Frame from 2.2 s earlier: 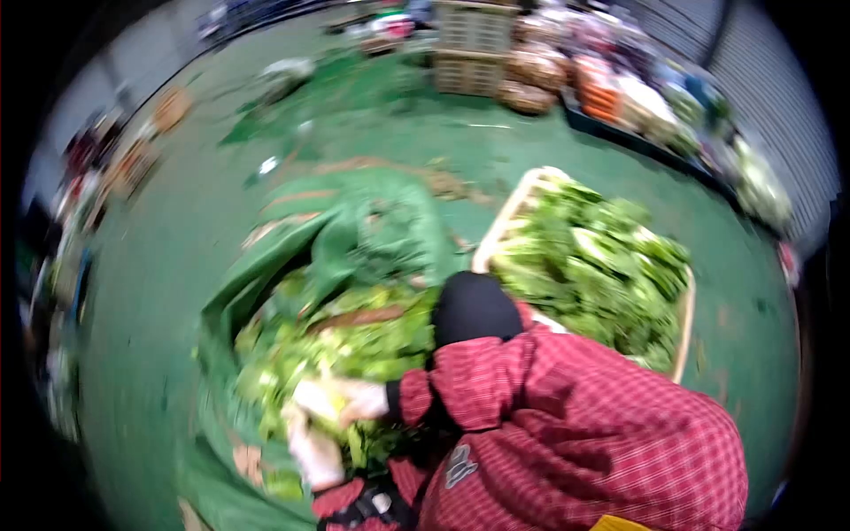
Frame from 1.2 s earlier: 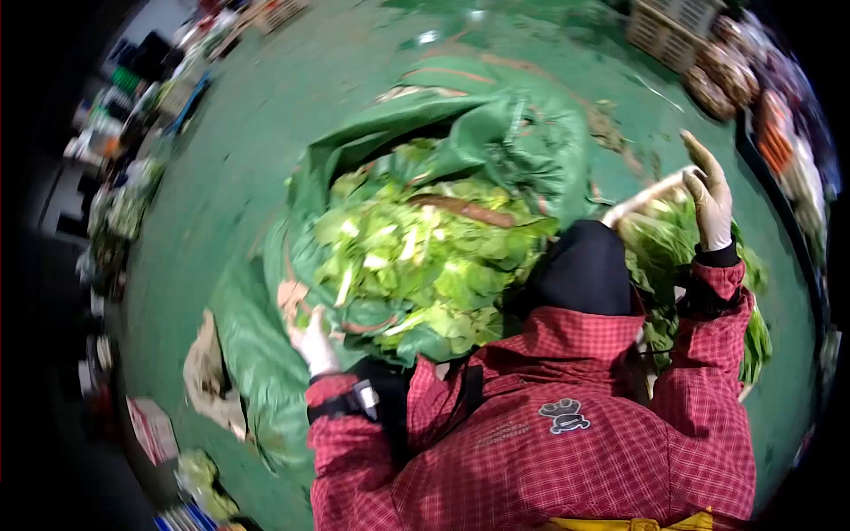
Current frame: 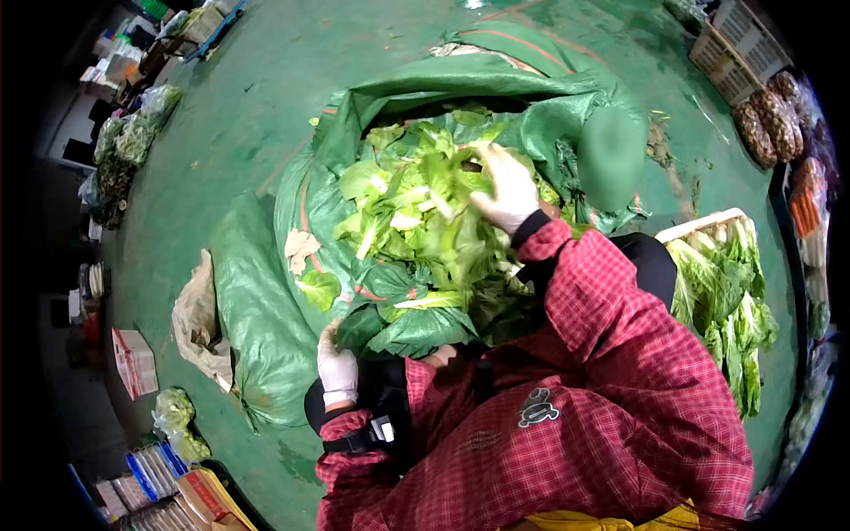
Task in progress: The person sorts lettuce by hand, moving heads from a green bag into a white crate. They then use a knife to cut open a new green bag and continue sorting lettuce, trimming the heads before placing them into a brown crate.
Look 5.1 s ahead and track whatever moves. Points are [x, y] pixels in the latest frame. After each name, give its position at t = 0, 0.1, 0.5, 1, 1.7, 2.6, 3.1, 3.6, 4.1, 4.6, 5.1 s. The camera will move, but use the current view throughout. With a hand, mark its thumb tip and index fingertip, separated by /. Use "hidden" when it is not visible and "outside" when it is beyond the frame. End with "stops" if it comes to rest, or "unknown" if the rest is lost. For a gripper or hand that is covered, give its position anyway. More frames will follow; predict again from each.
leafy lettuce head: hidden hidden hidden hidden hidden hidden hidden [417, 284] [414, 297] [414, 320] [428, 345]
rusty wooden-handled knife: hidden hidden [528, 206] [518, 172] [519, 195] [519, 195] [519, 195] [517, 177] [516, 165] [508, 236] [407, 327]
open green woven bag of leaves: [445, 212] [450, 208] [456, 208] [450, 207] [456, 209] [444, 210] [444, 205] [449, 194] stops
left hand: [348, 352]/[337, 318] [348, 345]/[327, 317] [432, 321]/[385, 311] [324, 321]/[310, 315] [394, 313]/[382, 302] [385, 320]/[359, 298] [371, 315]/[337, 300] [397, 274]/[393, 256] [386, 286]/[383, 251] [394, 283]/[417, 270] [438, 323]/[459, 306]
right hand: [482, 188]/[491, 146] [516, 187]/[531, 167] [533, 221]/[547, 202] [531, 182]/[536, 176] [424, 364]/[406, 339] [429, 286]/[413, 247] [476, 228]/[449, 209] [492, 201]/[484, 184] [532, 183]/[540, 171] [533, 240]/[521, 230] [496, 292]/[491, 284]

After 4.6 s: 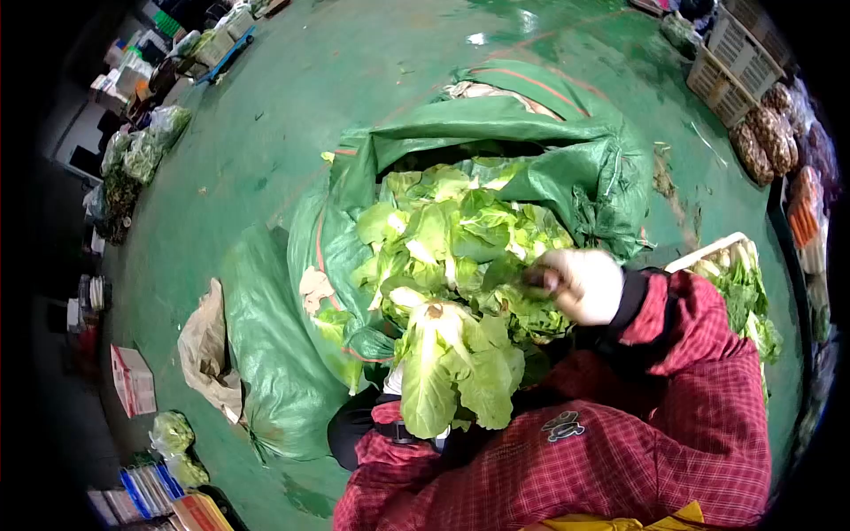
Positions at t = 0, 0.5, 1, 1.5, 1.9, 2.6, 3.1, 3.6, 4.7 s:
leafy lettuce head: [452, 361] [466, 385] [450, 358] [455, 350] [449, 364] [456, 344] [545, 351] [520, 309] [737, 325]
rusty wooden-handled knife: [538, 279] [443, 369] [504, 206] [560, 241] stops
open green woven bag of leaves: [471, 239] [471, 239] [471, 239] [471, 239] [471, 239] [471, 239] [471, 239] [471, 239] [492, 249]
left hand: [432, 326]/[454, 313] [476, 364]/[494, 346] [412, 317]/[408, 322] [457, 347]/[448, 315] [450, 373]/[448, 327] [444, 349]/[431, 302] [462, 284]/[465, 268] [517, 311]/[492, 265] [411, 324]/[349, 310]
right hand: [564, 283]/[552, 274] [530, 333]/[526, 325] [555, 241]/[551, 225] [477, 337]/[457, 304] [487, 319]/[470, 309] [483, 294]/[462, 237] [551, 321]/[497, 281] [552, 302]/[509, 229] [755, 332]/[772, 303]

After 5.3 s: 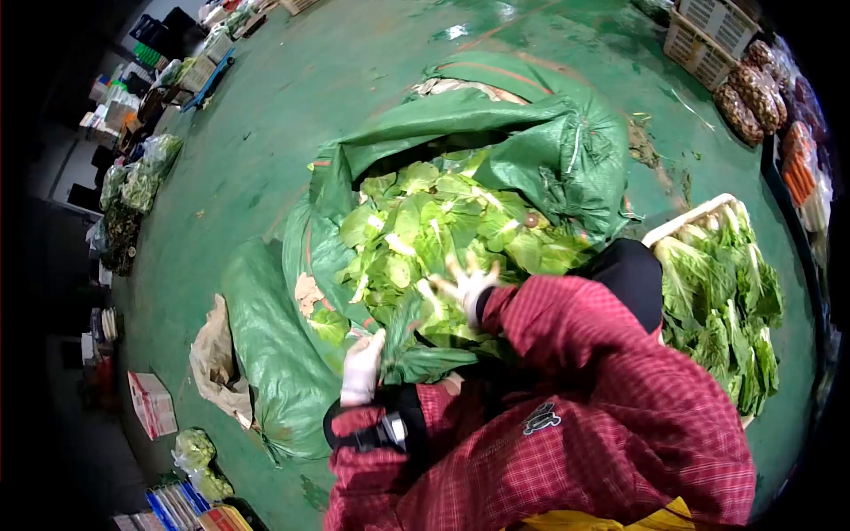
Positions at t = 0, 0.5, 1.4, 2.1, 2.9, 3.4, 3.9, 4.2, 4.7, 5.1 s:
rusty wooden-handled knife: [531, 220] hidden hidden hidden [557, 144] [652, 174] [722, 207] [752, 225] [747, 338] [747, 338]
open green woven bag of leaves: [445, 239] [435, 243] [440, 236] [469, 227] [463, 238] [562, 219] [664, 244] [700, 265] [480, 234] [457, 247]
left hand: [380, 336]/[383, 343] [362, 354]/[348, 353] [367, 348]/[364, 353] [380, 338]/[374, 346] [381, 326]/[365, 325] [536, 253]/[537, 241] [695, 313]/[679, 277] [717, 388]/[724, 356] [464, 345]/[457, 334] [384, 377]/[383, 371]
right hand: [463, 302]/[440, 268] [429, 213]/[416, 182] [518, 226]/[518, 217] [501, 206]/[500, 190] [685, 212]/[684, 212] [576, 244]/[555, 230] [616, 304]/[602, 286] [740, 355]/[763, 327] [635, 347]/[642, 291] [502, 356]/[480, 332]

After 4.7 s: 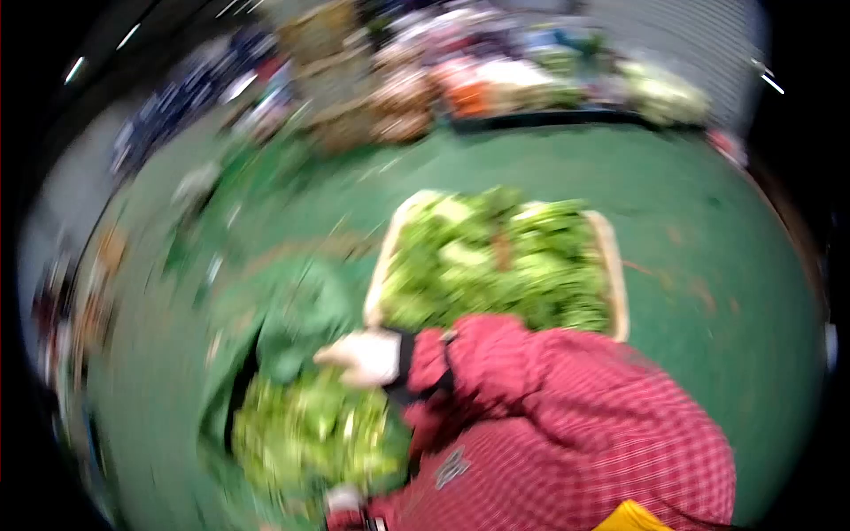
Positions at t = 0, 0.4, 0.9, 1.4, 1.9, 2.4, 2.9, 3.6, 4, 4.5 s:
open green woven bag of leaves: [305, 412] [284, 433] [247, 443] [262, 447] [264, 452] [275, 434] [265, 436] [239, 451] [231, 479] hidden
left hand: [365, 475]/[358, 474] [323, 528]/[319, 526] outside outside outside outside [310, 517]/[314, 517] [268, 479]/[275, 470] [256, 475]/[262, 471] unknown
right hand: [352, 381]/[324, 356] [374, 457]/[352, 459] [284, 422]/[273, 425] [318, 451]/[296, 463] [262, 407]/[253, 401] [315, 334]/[307, 291] [248, 331]/[233, 318] [300, 474]/[280, 468] [307, 482]/[266, 480] outside/[196, 529]

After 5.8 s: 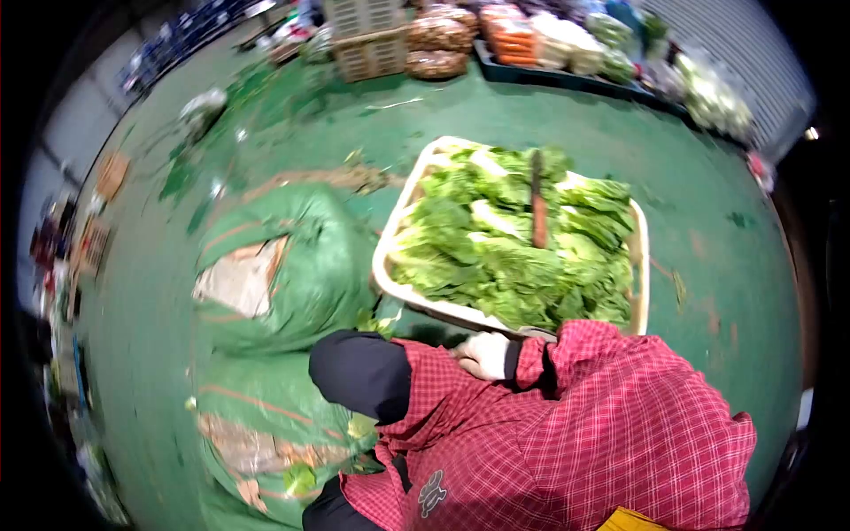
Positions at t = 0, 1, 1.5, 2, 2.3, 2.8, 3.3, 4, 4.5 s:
left hand: [238, 526]/[230, 511] [390, 291]/[392, 288] [396, 273]/[394, 269] [297, 412]/[295, 396] [237, 524]/[231, 518] outside/[240, 523] outside outside unknown
right hand: [473, 367]/[471, 364] [593, 329]/[586, 327] [592, 324]/[592, 326] [591, 310]/[580, 310] [390, 387]/[392, 371] [256, 397]/[235, 380] [269, 443]/[258, 435] [198, 448]/[202, 442] outside

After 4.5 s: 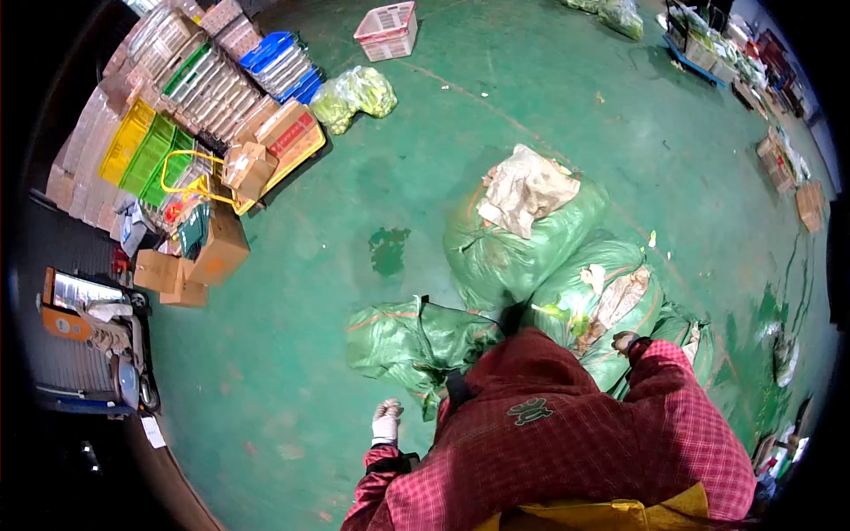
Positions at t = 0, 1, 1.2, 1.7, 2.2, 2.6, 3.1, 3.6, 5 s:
crumpled beige paper sheet: [526, 190] [526, 190] [526, 190] [526, 190] [531, 193] [474, 276] [442, 385] stops
full green woven sack: [518, 242] [518, 242] [518, 242] [518, 242] [518, 242] [518, 242] [518, 242] [517, 227] [578, 130]
left hand: [395, 406]/[396, 402] [291, 202]/[293, 204] [304, 187]/[306, 190] [365, 71]/[366, 73] [489, 93]/[491, 97] [506, 98]/[506, 101] [572, 149]/[575, 150] [568, 176]/[568, 177] [590, 53]/[590, 57]
right hand: [611, 344]/[608, 335] [480, 220]/[490, 220] [477, 209]/[499, 210] [464, 197]/[497, 222] [534, 195]/[550, 226] [463, 259]/[465, 265] [470, 219]/[465, 248] [476, 242]/[473, 256] [555, 128]/[554, 140]

